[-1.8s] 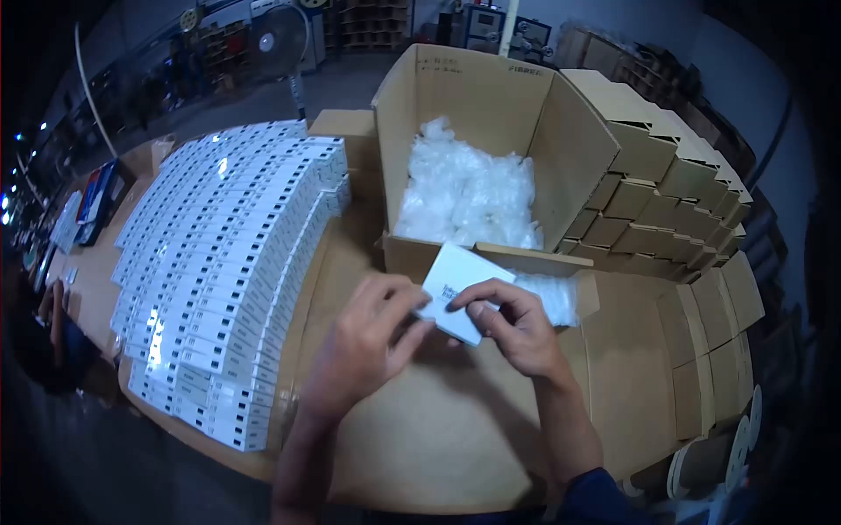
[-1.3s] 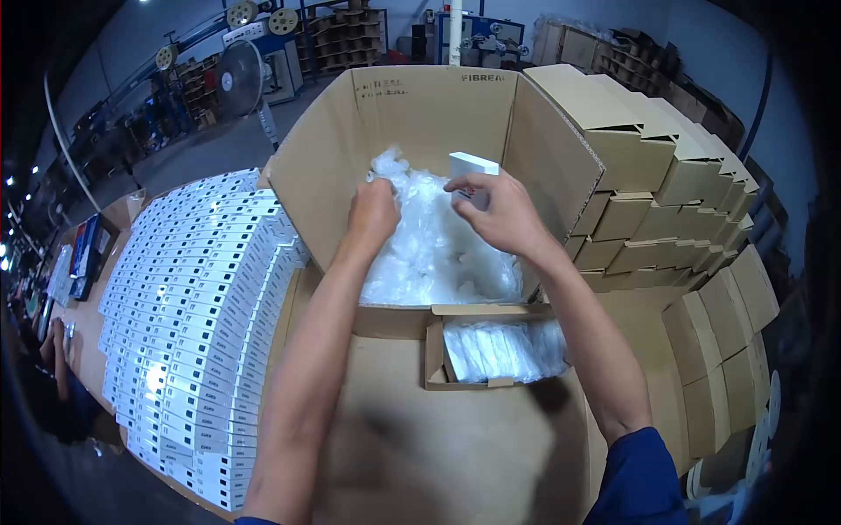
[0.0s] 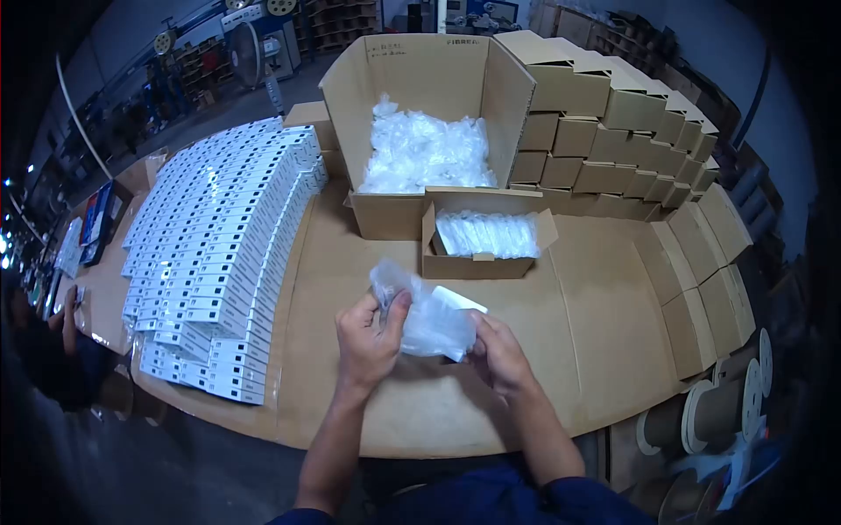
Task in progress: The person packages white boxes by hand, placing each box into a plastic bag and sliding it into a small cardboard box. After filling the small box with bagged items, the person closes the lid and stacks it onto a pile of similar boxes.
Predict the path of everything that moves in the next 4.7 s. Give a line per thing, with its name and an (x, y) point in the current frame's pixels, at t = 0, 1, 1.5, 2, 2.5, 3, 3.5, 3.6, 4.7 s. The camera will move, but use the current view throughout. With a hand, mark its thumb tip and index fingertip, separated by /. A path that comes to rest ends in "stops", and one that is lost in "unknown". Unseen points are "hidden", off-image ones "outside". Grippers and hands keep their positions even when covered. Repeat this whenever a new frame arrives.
white square box with logo: (455, 315) (462, 338) (462, 342) (468, 333) (516, 301) (450, 319) (427, 322) (428, 326) (426, 347)
clear plastic bag: (423, 316) (428, 356) (433, 365) (430, 356) (437, 360) (434, 364) (432, 364) (433, 366) (426, 355)
left hand: (411, 305)/(408, 298) (406, 342)/(408, 338) (429, 343)/(428, 334) (428, 373)/(388, 313) (440, 382)/(419, 345) (441, 376)/(419, 343) (434, 369)/(414, 338) (428, 365)/(416, 339) (386, 342)/(389, 335)
right hand: (463, 324)/(446, 319) (448, 360)/(447, 354) (447, 363)/(451, 361) (453, 357)/(459, 360) (532, 316)/(531, 300) (474, 327)/(463, 317) (485, 313)/(439, 309) (486, 312)/(439, 308) (460, 347)/(461, 329)

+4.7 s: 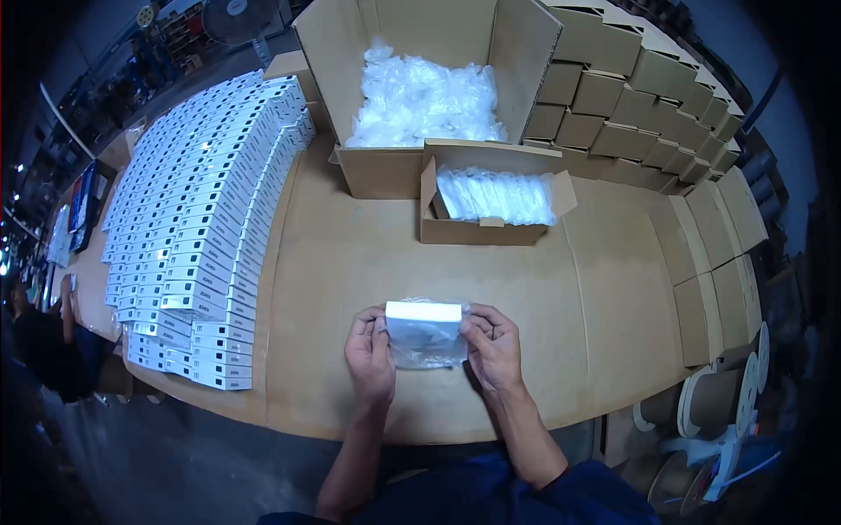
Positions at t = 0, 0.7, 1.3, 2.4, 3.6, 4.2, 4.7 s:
white square box with logo: (424, 328) (442, 327) (431, 319) (429, 329) (485, 202) (435, 187) (428, 192)
clear plastic bag: (424, 337) (444, 320) (432, 315) (430, 324) (485, 201) (435, 185) (428, 189)
left hand: (379, 322)/(382, 313) (432, 331)/(431, 312) (401, 315)/(412, 304) (408, 309)/(416, 314) (406, 238)/(431, 207) (395, 253)/(405, 215) (384, 242)/(401, 209)
right hand: (463, 328)/(465, 307) (483, 292)/(482, 288) (455, 320)/(472, 293) (452, 341)/(440, 321) (507, 223)/(517, 220) (436, 198)/(441, 182) (407, 247)/(428, 198)

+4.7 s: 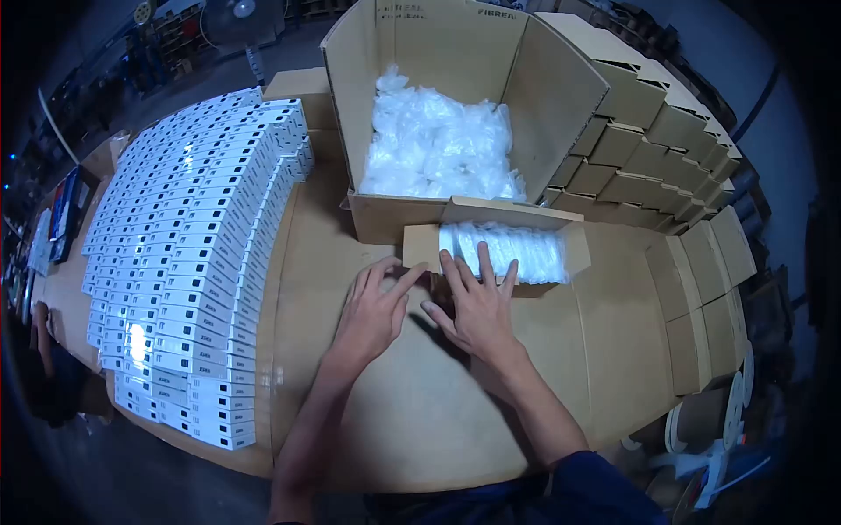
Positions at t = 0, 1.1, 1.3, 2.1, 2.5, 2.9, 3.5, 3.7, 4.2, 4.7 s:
white square box with logo: hidden (174, 378) (171, 375) (338, 336) (493, 138) (479, 116) (490, 89) (479, 86) (530, 181) (507, 371)
clear plastic bag: hidden hidden hidden hidden hidden (414, 133) (450, 114) (450, 117) (478, 219) (454, 384)
left hand: (402, 300)/(423, 267) (193, 401)/(169, 373) (187, 396)/(167, 367) (349, 383)/(357, 376) (394, 146)/(414, 137) (405, 130)/(409, 129) (444, 88)/(430, 93) (455, 78)/(440, 82) (443, 190)/(451, 189) (396, 364)/(403, 347)
right hand: (425, 305)/(448, 253) (236, 372)/(181, 353) (240, 371)/(183, 349) (380, 344)/(353, 303) (497, 142)/(481, 136) (470, 134)/(461, 122) (474, 98)/(476, 99) (466, 98)/(468, 106) (525, 210)/(515, 213) (484, 407)/(488, 407)

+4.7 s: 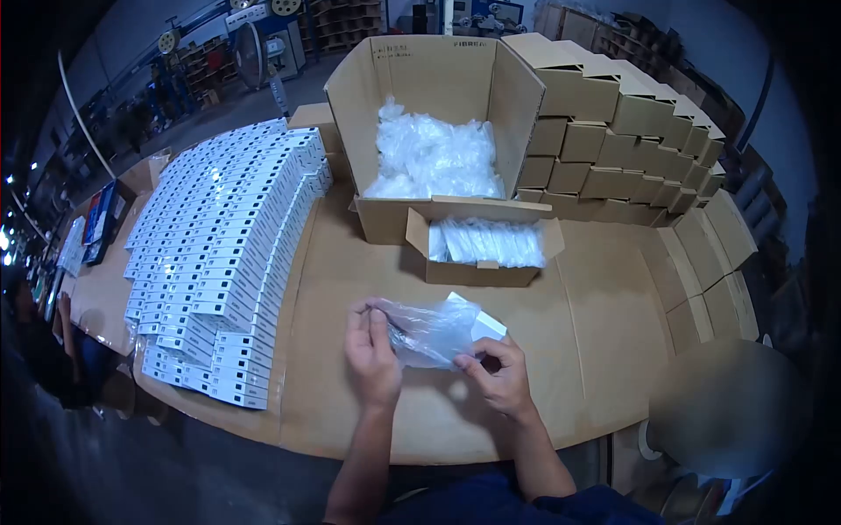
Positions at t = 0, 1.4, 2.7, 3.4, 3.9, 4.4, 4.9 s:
white square box with logo: (473, 327) (498, 336) (500, 329) (466, 316) (430, 332) (427, 329) (432, 346)
clear plastic bag: (426, 333) (448, 355) (437, 346) (451, 358) (430, 365) (425, 347) (432, 344)
left hand: (377, 310)/(384, 300) (454, 349)/(423, 342) (450, 366)/(435, 332) (452, 369)/(437, 337) (405, 341)/(419, 327) (384, 334)/(404, 320) (395, 335)/(412, 314)
right hand: (454, 359)/(460, 361) (477, 365)/(486, 358) (489, 360)/(488, 350) (488, 329)/(470, 319) (457, 323)/(438, 298) (461, 339)/(463, 331) (462, 333)/(467, 334)

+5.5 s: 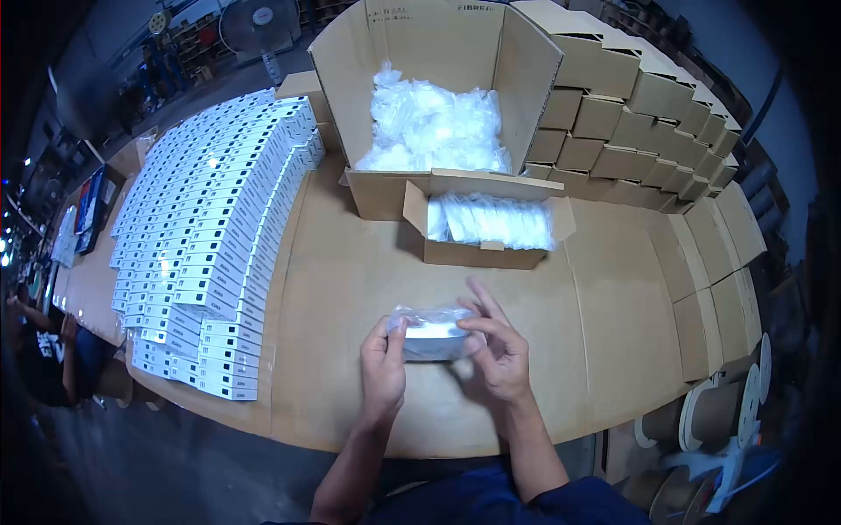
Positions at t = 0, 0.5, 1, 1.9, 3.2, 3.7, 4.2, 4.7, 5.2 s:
white square box with logo: (434, 337) (434, 340) (441, 337) (443, 202) (434, 221) hidden hidden hidden hidden
clear plastic bag: (434, 333) (434, 339) (441, 338) (443, 200) (434, 218) hidden hidden hidden hidden
small cardboard box with lid: (488, 226) (488, 226) (488, 226) (488, 226) (488, 224) (484, 250) (475, 296) stops
left hand: (398, 322)/(414, 321) (383, 315)/(398, 309) (425, 346)/(429, 325) (398, 252)/(401, 219) (423, 229)/(421, 247) (409, 250)/(407, 239) (412, 240)/(401, 233) (463, 339)/(408, 243) (470, 304)/(397, 231)
right hand: (461, 341)/(462, 316) (448, 352)/(447, 329) (460, 341)/(460, 315) (452, 225)/(459, 200) (520, 266)/(536, 248) (563, 245)/(558, 259) (533, 329)/(548, 281) (501, 333)/(534, 240) (495, 310)/(529, 255)

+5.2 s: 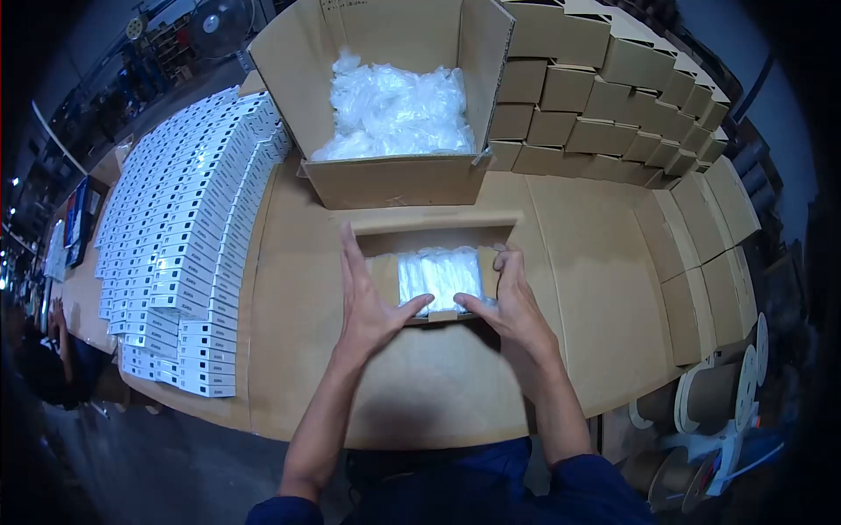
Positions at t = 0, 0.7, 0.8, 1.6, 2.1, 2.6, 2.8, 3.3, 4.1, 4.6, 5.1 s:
small cardboard box with lid: (436, 278) (439, 287) (438, 287) (436, 287) (432, 284) (432, 284) (430, 287) (428, 280) (443, 275) (678, 294) (772, 282)
left hand: (429, 292)/(345, 221) (407, 310)/(388, 280) (409, 310)/(389, 282) (401, 326)/(416, 301) (412, 325)/(422, 305) (422, 316)/(415, 316) (424, 323)/(416, 329) (425, 317)/(421, 295) (400, 313)/(391, 282) (593, 286)/(615, 233) (766, 245)/(779, 234)
right hand: (459, 298)/(494, 237) (454, 338)/(461, 313) (451, 336)/(458, 315) (495, 321)/(505, 284) (452, 329)/(453, 299) (454, 316)/(461, 322) (455, 323)/(462, 326) (445, 314)/(449, 293) (465, 311)/(488, 263) (653, 346)/(694, 314) (780, 313)/(792, 312)

